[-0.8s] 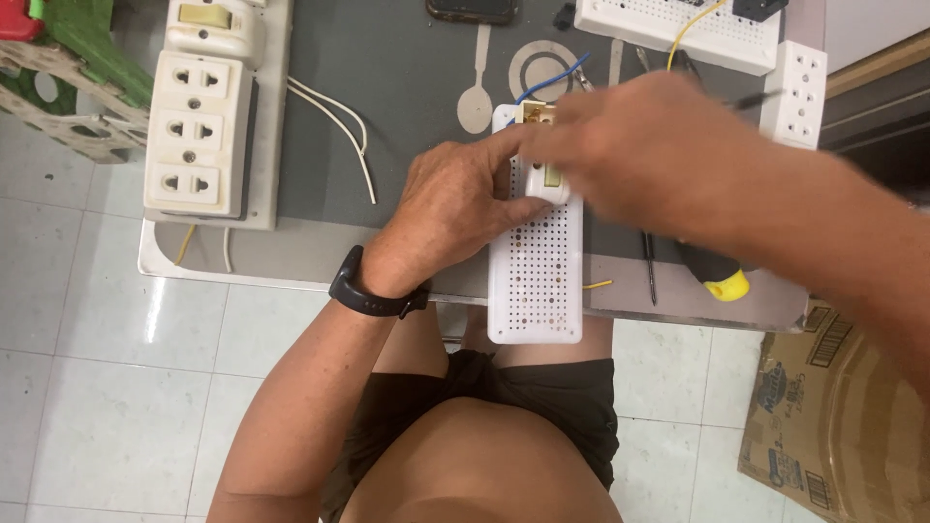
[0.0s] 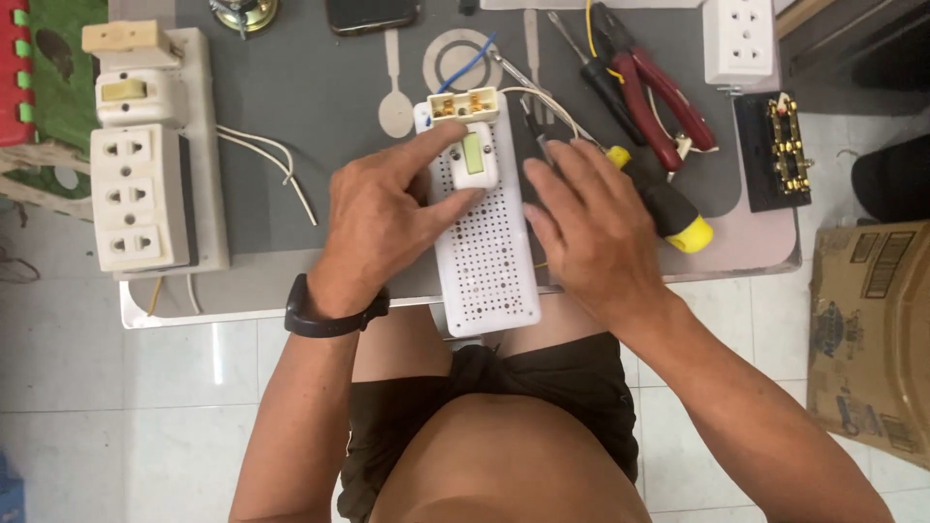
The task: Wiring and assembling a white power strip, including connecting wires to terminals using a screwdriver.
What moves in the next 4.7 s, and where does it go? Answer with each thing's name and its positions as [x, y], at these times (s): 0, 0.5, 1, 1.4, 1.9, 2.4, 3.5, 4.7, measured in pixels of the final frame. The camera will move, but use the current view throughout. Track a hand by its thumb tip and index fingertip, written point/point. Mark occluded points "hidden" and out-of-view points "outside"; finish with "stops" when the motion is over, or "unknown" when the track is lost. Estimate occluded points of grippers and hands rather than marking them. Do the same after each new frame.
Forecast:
white switch with pale green rocker: [474, 155] [485, 156] [485, 162] [482, 160] [476, 162] [476, 164] hidden [488, 172]
thin black screwdriver: hidden hidden [658, 194] [705, 108] [599, 120] [579, 127] hidden hidden
black precision screwdriver with blue cap: [541, 138] [562, 157] stops
left hand: [478, 192]/[459, 129] [483, 192]/[464, 138] [496, 195]/[490, 126] [488, 195]/[478, 134] [481, 202]/[474, 135] [483, 200]/[474, 139] [531, 169]/[478, 197] [519, 185]/[486, 138]
right hand: [529, 202]/[532, 166] [594, 207]/[596, 163] [618, 181]/[636, 159] [649, 107]/[686, 82] [556, 111]/[572, 110] [541, 119]/[552, 119] [527, 90]/[507, 97] [556, 94]/[568, 134]

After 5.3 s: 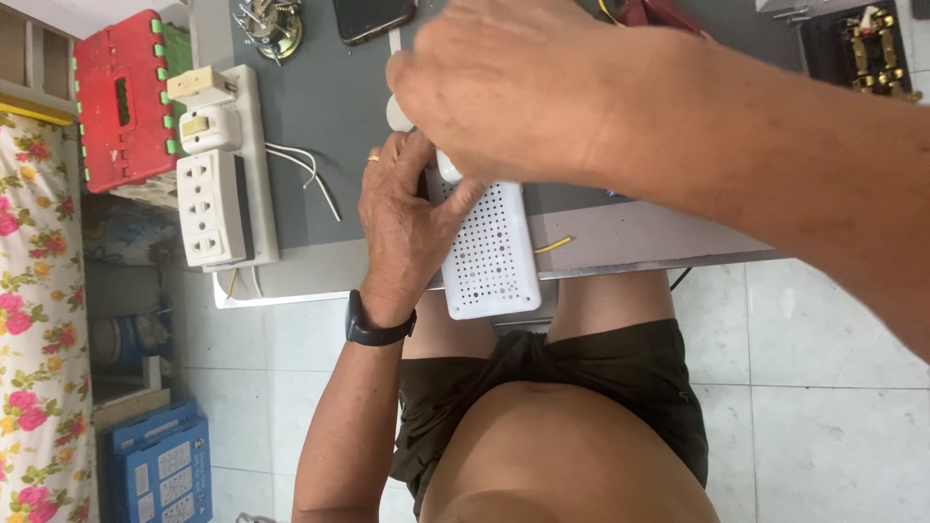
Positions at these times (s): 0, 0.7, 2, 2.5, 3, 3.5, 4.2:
white switch with pale green rocker: [448, 166] [460, 146] [450, 127] [451, 126] [463, 131] stops
thin black screwdriver: hidden hidden [501, 242] [453, 278] [462, 283] [479, 282] [491, 277]
white perforated mounting board: [485, 218] [485, 218] [479, 193] [465, 189] [469, 189] stops
left hand: [493, 177]/[455, 150] [492, 175]/[451, 119] [476, 151]/[436, 102] [458, 148]/[435, 111] [476, 161]/[450, 119] [481, 177]/[470, 132] [475, 166]/[458, 124]
right hand: [487, 118]/[468, 108] [492, 73]/[507, 81] [535, 280]/[521, 250] [474, 305]/[469, 289] [481, 305]/[476, 297] [502, 301]/[489, 297] [512, 297]/[498, 294]

